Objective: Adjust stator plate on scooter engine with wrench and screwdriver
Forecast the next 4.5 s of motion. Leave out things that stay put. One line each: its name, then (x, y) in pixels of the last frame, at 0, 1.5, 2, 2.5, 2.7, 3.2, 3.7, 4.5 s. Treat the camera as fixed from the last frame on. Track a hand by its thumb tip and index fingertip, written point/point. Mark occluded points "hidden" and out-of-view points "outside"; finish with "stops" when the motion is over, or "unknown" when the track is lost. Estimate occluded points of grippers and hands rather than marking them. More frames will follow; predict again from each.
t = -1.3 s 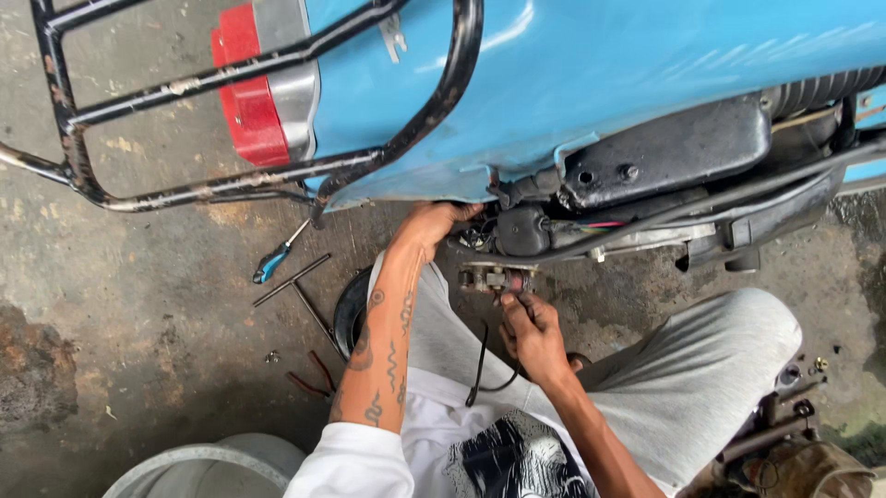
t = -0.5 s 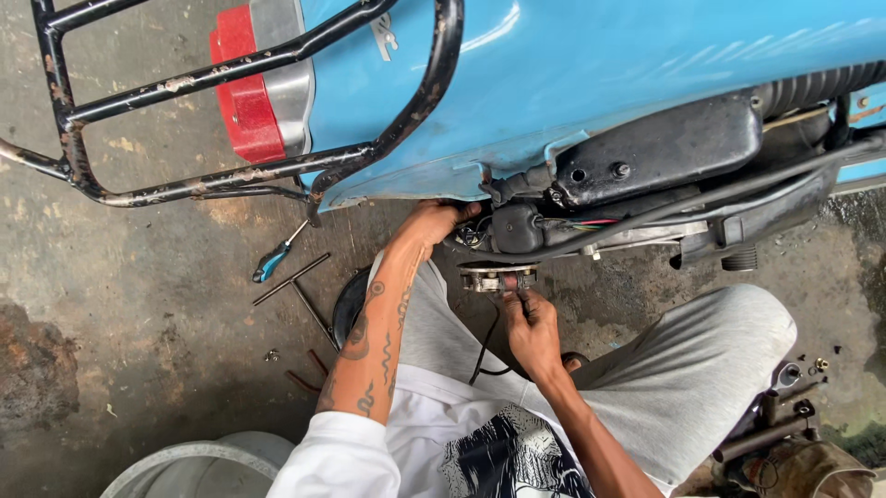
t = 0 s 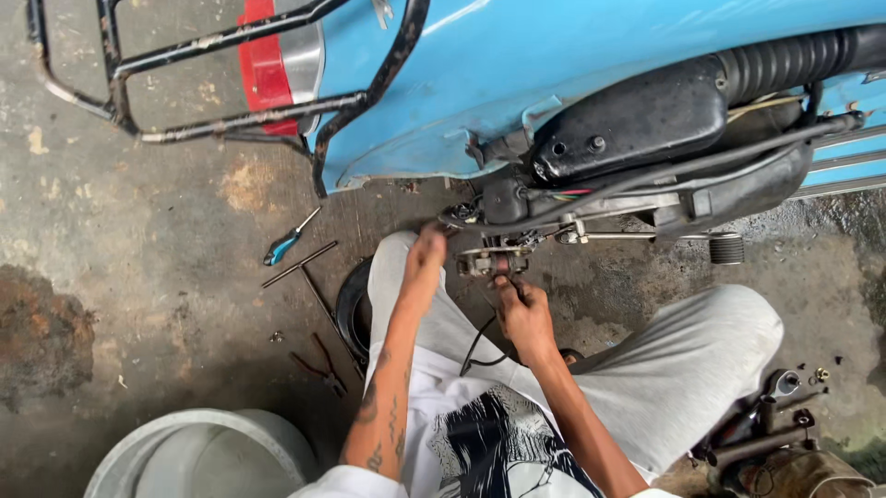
round stator plate with copper coils: (493, 261) (509, 275) (521, 272) (537, 276) (550, 270) (570, 268) (585, 270) (587, 271)
thin black wire: (473, 346) (581, 375) (538, 400) (533, 316) stops
left hand: (438, 236)/(437, 226) (513, 293)/(480, 245) (525, 279)/(506, 258) (541, 285)/(523, 263) (546, 287)/(531, 265) (557, 284)/(542, 265) (562, 287)/(556, 271) (538, 293)/(552, 263)
right hand: (504, 278)/(497, 312) (589, 377)/(605, 409) (553, 310)/(560, 330) (585, 371)/(588, 333) (644, 349)/(633, 308) (584, 293)/(600, 263) (619, 305)/(634, 265) (629, 296)/(624, 273)

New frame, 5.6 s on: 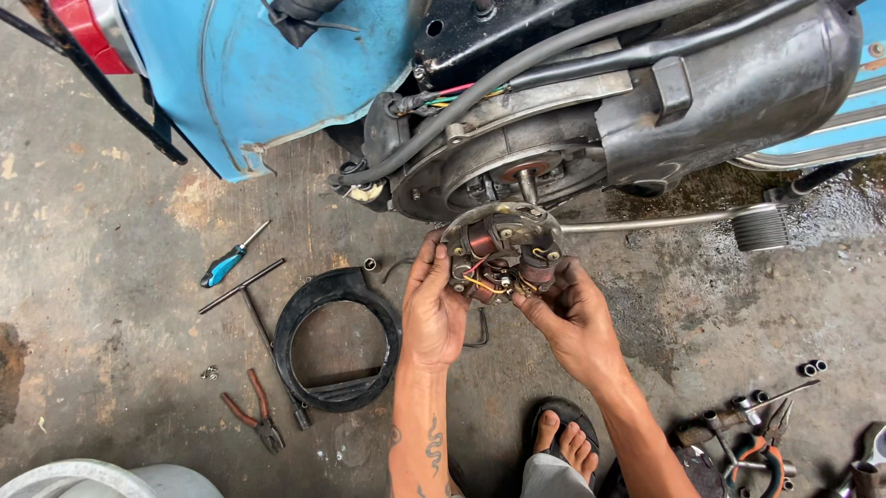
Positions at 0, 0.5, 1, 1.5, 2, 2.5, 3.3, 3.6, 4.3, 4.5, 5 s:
round stator plate with copper coils: (503, 253) (509, 252) (530, 244) (538, 247) (541, 230) (538, 213) (531, 209) (531, 207) (519, 208) (520, 206) (531, 220)
left hand: (442, 250)/(447, 232) (450, 257)/(461, 241) (472, 257)/(479, 240) (481, 273)/(481, 255) (512, 273)/(488, 216) (507, 237)/(499, 227) (504, 231)/(519, 238) (501, 231)/(522, 237) (491, 230)/(512, 241) (490, 232)/(506, 251) (527, 274)/(493, 244)
right hand: (516, 297)/(529, 275) (528, 292)/(537, 261) (566, 283)/(573, 237) (571, 293)/(600, 224) (567, 248)/(596, 188) (549, 238)/(608, 205) (557, 246)/(591, 236) (557, 243)/(599, 232) (577, 254)/(574, 222) (586, 237)/(578, 209) (567, 231)/(583, 193)

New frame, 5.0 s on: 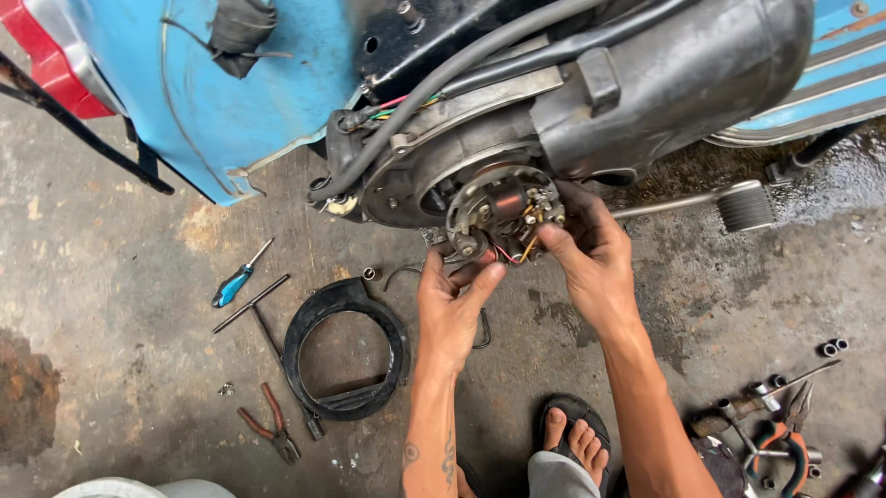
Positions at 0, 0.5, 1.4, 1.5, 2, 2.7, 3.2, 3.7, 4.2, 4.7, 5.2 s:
round stator plate with copper coils: (505, 216) (483, 227) (504, 227) (505, 228) (504, 240) (510, 249) (509, 229) (494, 195) (486, 174) (492, 169) (550, 170)
left hand: (504, 270)/(473, 243) (488, 286)/(464, 245) (473, 265)/(461, 249) (468, 265)/(459, 251) (478, 267)/(462, 252) (483, 265)/(466, 256) (497, 252)/(470, 233) (499, 233)/(468, 218) (500, 216)/(495, 205) (470, 215)/(470, 209) (475, 192)/(482, 204)
right hand: (540, 224)/(555, 184) (555, 234)/(555, 213) (557, 268)/(551, 234) (556, 263)/(553, 234) (557, 261)/(554, 232) (549, 266)/(557, 219) (514, 265)/(573, 199) (525, 227)/(562, 176) (528, 201)/(562, 157) (527, 211)/(558, 193) (552, 195)/(571, 188)

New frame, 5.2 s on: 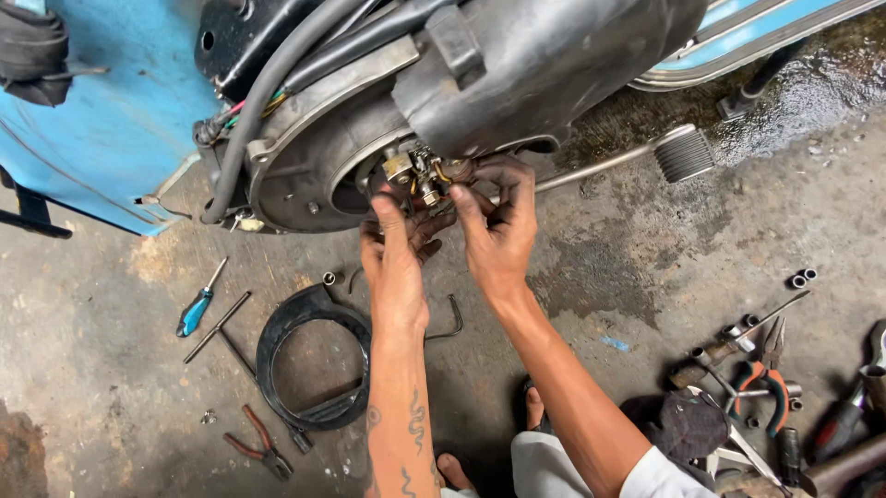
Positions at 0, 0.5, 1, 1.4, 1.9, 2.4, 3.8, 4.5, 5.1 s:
round stator plate with copper coils: (413, 173) (415, 179) (417, 187) (424, 190) (429, 192) (403, 194) (429, 196) stops
small metal screws: (208, 416) (208, 416) (208, 416) (208, 416) (208, 416) (208, 416) (208, 416) (208, 416) (200, 443)
left hand: (375, 197)/(400, 204) (381, 195)/(402, 199) (373, 205)/(392, 204) (377, 203)/(375, 207) (380, 200)/(382, 212) (304, 235)/(353, 229) outside/(10, 413) (196, 438)/(172, 443) (192, 447)/(187, 449)
right hand: (463, 185)/(483, 173) (464, 181)/(479, 168) (457, 188)/(475, 174) (404, 183)/(446, 221) (479, 244)/(490, 241) (394, 199)/(411, 195) (275, 312)/(302, 308) (189, 428)/(186, 424) (190, 434)/(191, 423)

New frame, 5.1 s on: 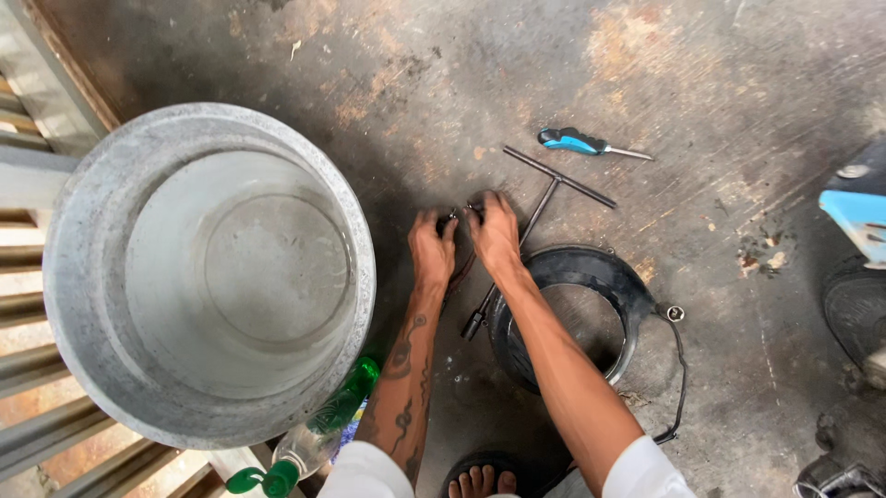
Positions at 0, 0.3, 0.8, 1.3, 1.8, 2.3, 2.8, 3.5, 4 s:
small metal screws: (451, 216) (569, 233) outside outside outside outside outside stops
single small metal screw: (469, 206) (573, 286) outside hidden hidden hidden hidden hidden hidden
left hand: (453, 219)/(449, 212) (572, 249)/(569, 232) outside outside outside/(688, 489) (712, 492)/(702, 478) outside outside outside
right hand: (464, 209)/(474, 202) (591, 269)/(592, 268) outside outside outside outside outside outside outside

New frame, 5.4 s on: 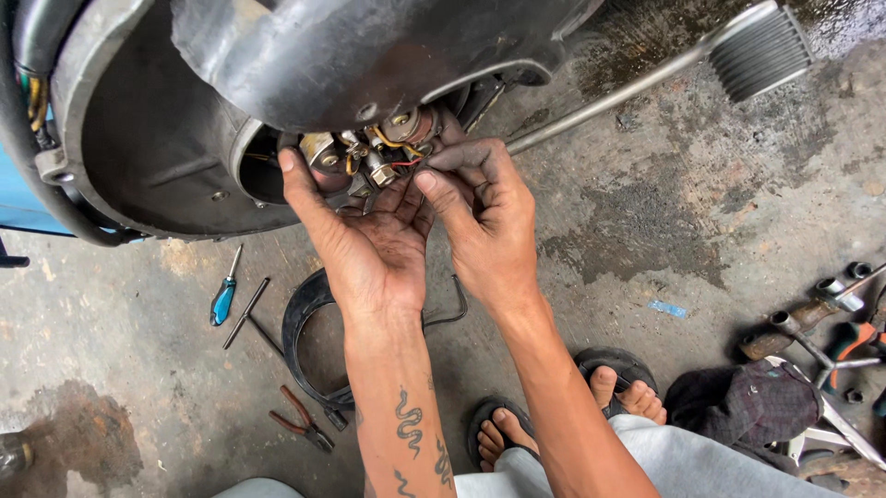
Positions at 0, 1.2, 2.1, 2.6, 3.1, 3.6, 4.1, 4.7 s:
round stator plate with copper coils: (363, 152) (367, 176) (375, 177) (370, 173) (368, 167) (374, 175) (381, 177) (382, 177)
left hand: (287, 163)/(348, 179) (293, 170)/(354, 146) (301, 173)/(357, 159) (292, 171)/(358, 152) (292, 168)/(359, 150) (302, 174)/(361, 149) (294, 171)/(362, 156) (296, 172)/(355, 151)
right hand: (424, 176)/(437, 170) (425, 200)/(438, 188) (432, 193)/(446, 184) (427, 190)/(441, 181) (425, 187)/(440, 178) (431, 185)/(444, 178) stops

